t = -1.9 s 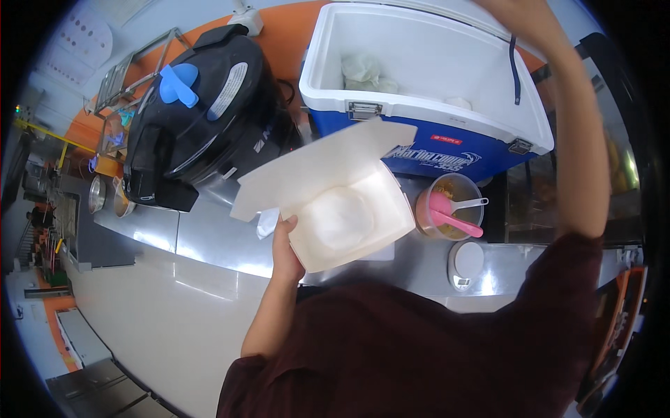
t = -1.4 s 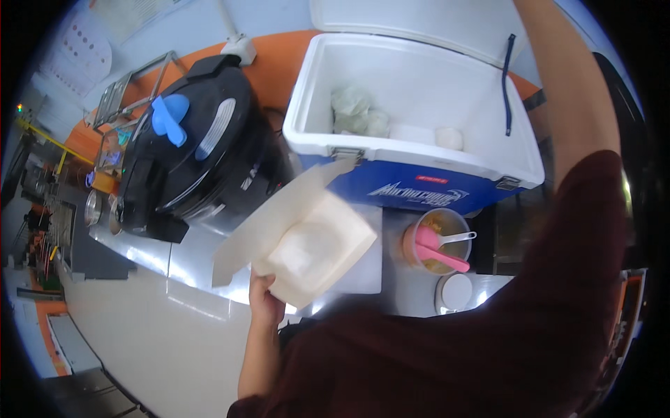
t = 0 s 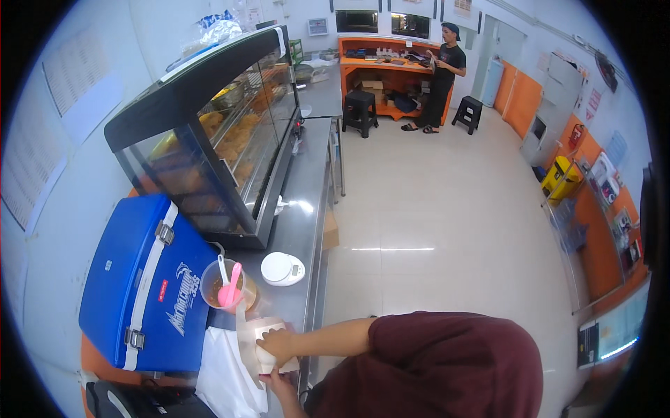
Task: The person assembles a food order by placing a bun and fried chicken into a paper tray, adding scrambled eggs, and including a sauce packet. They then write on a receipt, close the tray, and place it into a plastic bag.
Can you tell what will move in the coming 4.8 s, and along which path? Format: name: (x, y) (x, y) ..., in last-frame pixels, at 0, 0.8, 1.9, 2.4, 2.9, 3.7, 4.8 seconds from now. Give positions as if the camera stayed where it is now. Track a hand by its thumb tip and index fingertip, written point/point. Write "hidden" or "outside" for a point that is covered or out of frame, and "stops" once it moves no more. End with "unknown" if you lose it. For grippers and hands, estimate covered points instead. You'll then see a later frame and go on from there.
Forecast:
round white bun: (266, 341) (259, 300) (315, 301) (319, 313) (321, 325) (322, 324) (315, 309)
left hand: (275, 368)/(263, 364) (255, 320)/(261, 298) (334, 304)/(291, 295) (340, 320)/(298, 302) (332, 323)/(307, 314) (329, 331)/(302, 318) (344, 318)/(295, 296)
right hand: (281, 368)/(257, 342) (293, 314)/(267, 266) (315, 284)/(305, 285) (331, 305)/(318, 302) (321, 311)/(321, 310) (332, 308)/(319, 304) (322, 322)/(309, 312)

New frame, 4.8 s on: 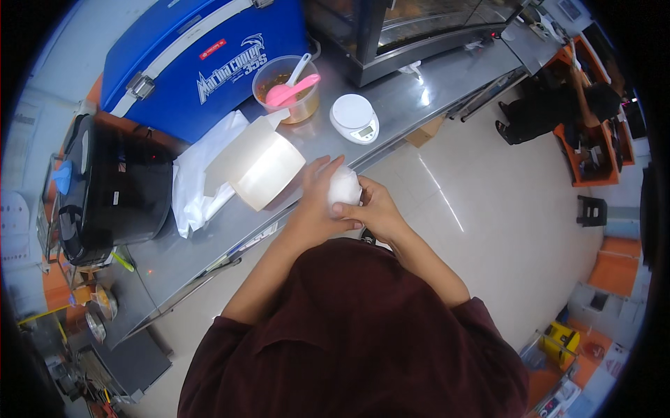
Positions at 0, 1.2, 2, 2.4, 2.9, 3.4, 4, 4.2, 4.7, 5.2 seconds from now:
paper takeaway tray with lid: (262, 167) (262, 167) (262, 167) (253, 177) (260, 171) (259, 176) (339, 192) (386, 181) (421, 93) (422, 88)
round white bun: (343, 189) (261, 174) (243, 173) (252, 174) (261, 175) (260, 182) (340, 203) (389, 190) (427, 107) (425, 93)
blue cooler lid: (167, 37) (167, 37) (167, 37) (167, 37) (167, 37) (167, 37) (167, 37) (167, 37) (167, 37) outside
left hand: (357, 225)/(340, 159) (244, 205)/(254, 189) (241, 214)/(243, 203) (247, 207)/(248, 199) (242, 193)/(239, 187) (240, 197)/(243, 192) (304, 215)/(297, 209) (349, 205)/(339, 200) (446, 163)/(442, 131) (184, 42)/(185, 11)
right hand: (335, 208)/(336, 184) (270, 178)/(283, 153) (267, 185)/(284, 157) (239, 178)/(254, 158) (193, 99)/(203, 77) (285, 162)/(296, 151) (360, 179)/(358, 179) (404, 162)/(397, 164) (437, 96)/(432, 101) (433, 178)/(429, 178)

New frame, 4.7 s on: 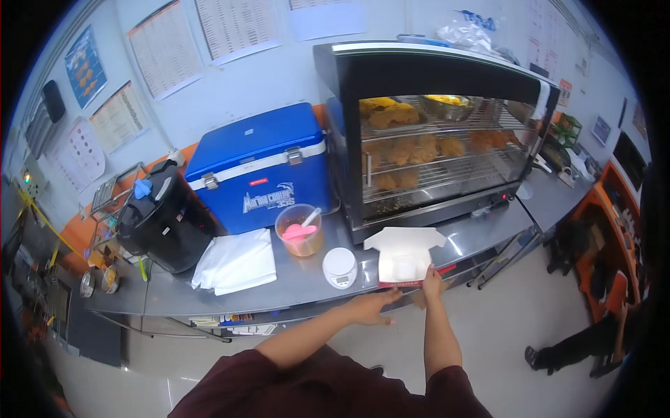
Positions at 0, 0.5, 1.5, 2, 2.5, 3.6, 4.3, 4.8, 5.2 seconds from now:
paper takeaway tray with lid: (404, 259) (403, 255) (403, 255) (403, 255) (403, 255) (446, 237) (512, 224) (527, 211) (530, 210)
round white bun: (403, 272) (404, 260) (404, 260) (404, 260) (404, 260) (447, 246) (513, 228) (525, 213) (531, 212)
blue cooler lid: (254, 140) (249, 138) hidden hidden hidden (267, 168) hidden hidden hidden
left hand: (393, 319)/(400, 292) (247, 168)/(253, 148) unknown
right hand: (430, 264)/(429, 268) (408, 337)/(407, 336) (354, 369)/(355, 368) (345, 368)/(350, 368) (410, 393)/(406, 399) (516, 272)/(509, 277) (527, 162)/(530, 148) (529, 174)/(526, 152) (541, 194)/(536, 181)

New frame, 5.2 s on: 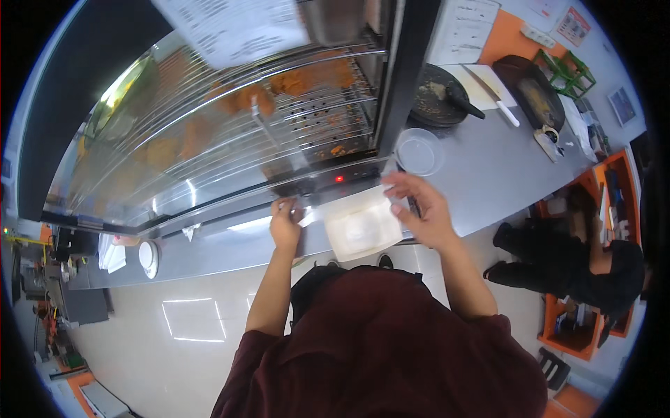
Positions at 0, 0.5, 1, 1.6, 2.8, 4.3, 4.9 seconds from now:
clear plastic glove: (298, 212) (305, 230) (296, 214) (298, 225) (302, 233) (305, 190) (337, 121)
left hand: (296, 209)/(293, 203) (254, 211)/(263, 213) (216, 235)/(223, 224) (350, 269)/(345, 259) (325, 292)/(310, 276) (256, 201)/(304, 149) (372, 123)/(347, 82)
right hand: (395, 207)/(393, 173) (359, 238)/(352, 197) (352, 214)/(365, 159) (337, 222)/(349, 181) (333, 229)/(338, 219) (324, 255)/(322, 249) (401, 244)/(406, 231)

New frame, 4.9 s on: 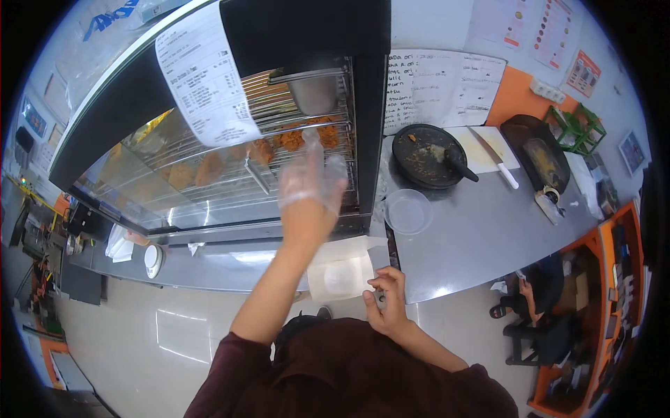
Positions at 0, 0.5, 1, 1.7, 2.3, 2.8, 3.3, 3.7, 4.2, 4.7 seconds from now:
clear plastic glove: (312, 178) (312, 137) (299, 142) (295, 241) (307, 267) (353, 279) (408, 198) hidden hidden hidden
fried chicken piece: (327, 137) (327, 135) (326, 133) (328, 244) (366, 276) stops
left hand: (343, 181)/(323, 145) (329, 115)/(319, 104) (318, 133)/(311, 128) (301, 222)/(313, 235) (318, 261)/(323, 269) (344, 268)/(368, 263) (276, 274)/(290, 265) (273, 280)/(285, 271) (256, 270)/(262, 261) (294, 270)/(301, 269)
right hand: (364, 292)/(369, 281) (380, 302)/(386, 287) (388, 304)/(394, 289) (398, 291)/(400, 279) (408, 284)/(416, 271) (394, 269)/(392, 265) (443, 190)/(440, 192) (389, 161)/(391, 159) (417, 204)/(415, 209) (398, 271)/(392, 271)

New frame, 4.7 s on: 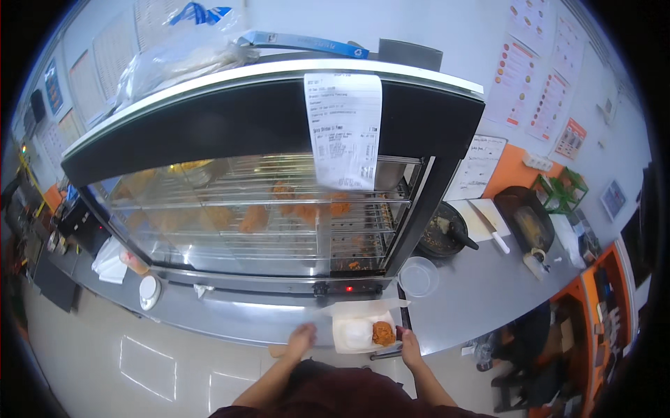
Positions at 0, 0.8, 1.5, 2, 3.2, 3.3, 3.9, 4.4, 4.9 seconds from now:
paper takeaway tray with lid: (364, 328) (386, 362) (473, 370) (494, 292) stops
round white bun: (356, 333) (376, 366) (468, 370) (490, 296) stops
fried chicken piece: (383, 333) (400, 367) (482, 375) (501, 293) stops
black mesh food cover: (524, 218) (524, 218) (524, 218) (524, 218) (526, 224) (527, 224) (527, 224) (573, 220) (566, 249)
left hand: (307, 325)/(313, 324) (359, 355)/(349, 347) (460, 360)/(449, 353) (478, 301)/(466, 296) (462, 344)/(451, 339) (460, 345)/(450, 340) (462, 339)/(456, 334) (471, 336)/(456, 330) (474, 334)/(461, 323)
right hand: (407, 329)/(399, 329) (415, 355)/(405, 357) (497, 366)/(487, 366) (523, 308)/(519, 306) (526, 210)/(526, 201) (527, 211)/(525, 202) (526, 202)/(525, 201) (580, 220)/(584, 219) (571, 236)/(575, 236)

